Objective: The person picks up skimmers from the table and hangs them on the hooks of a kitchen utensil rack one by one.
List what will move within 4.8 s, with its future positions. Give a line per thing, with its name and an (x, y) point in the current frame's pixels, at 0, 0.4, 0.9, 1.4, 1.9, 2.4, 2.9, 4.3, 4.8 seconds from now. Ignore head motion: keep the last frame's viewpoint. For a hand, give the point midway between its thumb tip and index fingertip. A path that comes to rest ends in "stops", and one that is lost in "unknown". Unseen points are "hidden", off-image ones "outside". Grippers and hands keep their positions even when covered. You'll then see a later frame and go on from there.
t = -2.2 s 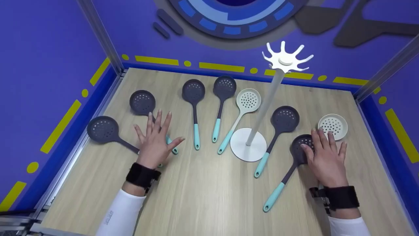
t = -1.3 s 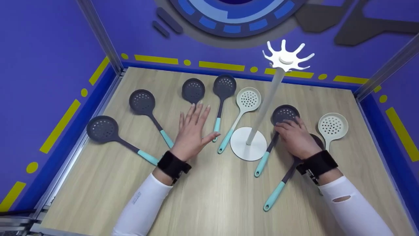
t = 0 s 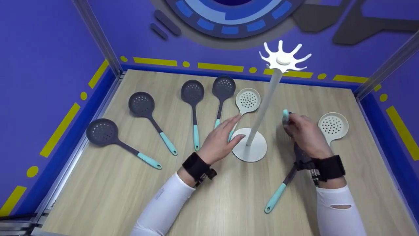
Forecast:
dark skimmer with teal handle: (288, 123) (305, 109) (307, 97) (300, 98) (296, 100) (288, 104) (282, 104) (273, 103) (269, 103)
white utensil rack with hooks: (264, 105) (264, 105) (264, 105) (256, 104) stops
left hand: (244, 127) (258, 131) (258, 133) (253, 129) stops
right hand: (287, 127) (296, 111) (303, 104) (296, 107) (295, 108) (286, 113) (278, 115) (269, 116) (270, 115)

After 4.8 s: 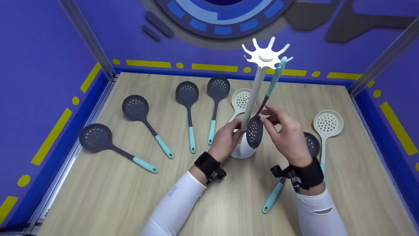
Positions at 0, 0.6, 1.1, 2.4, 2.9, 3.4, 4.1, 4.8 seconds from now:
dark skimmer with teal handle: (287, 175) (287, 175) (287, 175) (288, 173) (284, 169) (285, 159) (290, 140) (299, 118)
right hand: (265, 115) (271, 118) (280, 133) (290, 168) (287, 167) (290, 159) (295, 140) (300, 123)

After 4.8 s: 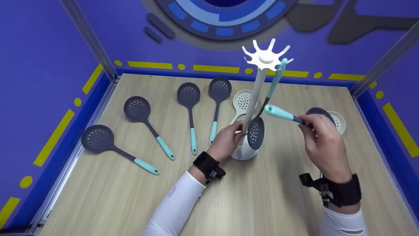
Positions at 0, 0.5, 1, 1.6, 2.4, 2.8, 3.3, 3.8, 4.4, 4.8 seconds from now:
dark skimmer with teal handle: (300, 120) (305, 118) (304, 113) (303, 110) (301, 109) (297, 110) (288, 111) (281, 113) stops
right hand: (302, 124) (306, 124) (307, 124) (305, 124) (300, 124) (296, 124) (286, 126) (277, 129) (274, 130) (273, 130)

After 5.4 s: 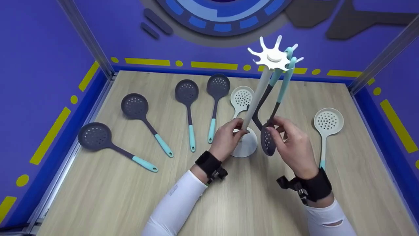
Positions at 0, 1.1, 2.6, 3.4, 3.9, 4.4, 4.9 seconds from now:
dark skimmer with teal handle: (276, 107) (275, 106) (267, 104) stops
white skimmer with teal handle: (323, 149) (323, 149) (323, 149) (323, 149) (315, 150) (314, 148) (310, 137)
right hand: (271, 126) (273, 126) (288, 126) (319, 144) (321, 145) (320, 146) (315, 139)

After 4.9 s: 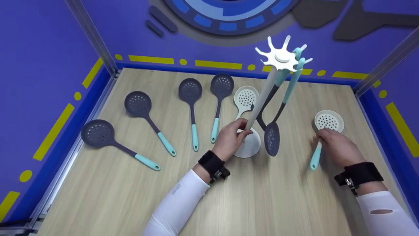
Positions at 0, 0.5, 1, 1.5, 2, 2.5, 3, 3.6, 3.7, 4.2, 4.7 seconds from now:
white skimmer with teal handle: (321, 141) (318, 129) (321, 116) (317, 113) (314, 113) (312, 113) (310, 112) (308, 112) (308, 112) (303, 112) (298, 113)
right hand: (319, 141) (318, 131) (321, 117) (318, 116) (312, 119) (310, 121) (308, 120) (304, 121) (304, 121) (299, 122) (293, 123)

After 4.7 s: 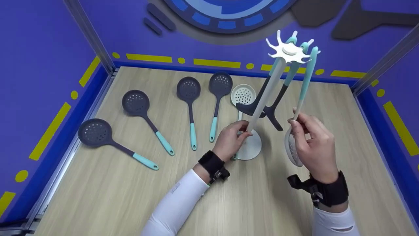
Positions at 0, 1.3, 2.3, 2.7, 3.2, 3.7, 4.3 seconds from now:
white skimmer with teal handle: (299, 109) (282, 105) (276, 106) stops
right hand: (293, 120) (273, 122) (272, 119) (275, 119) (278, 118) (282, 117) (285, 117)

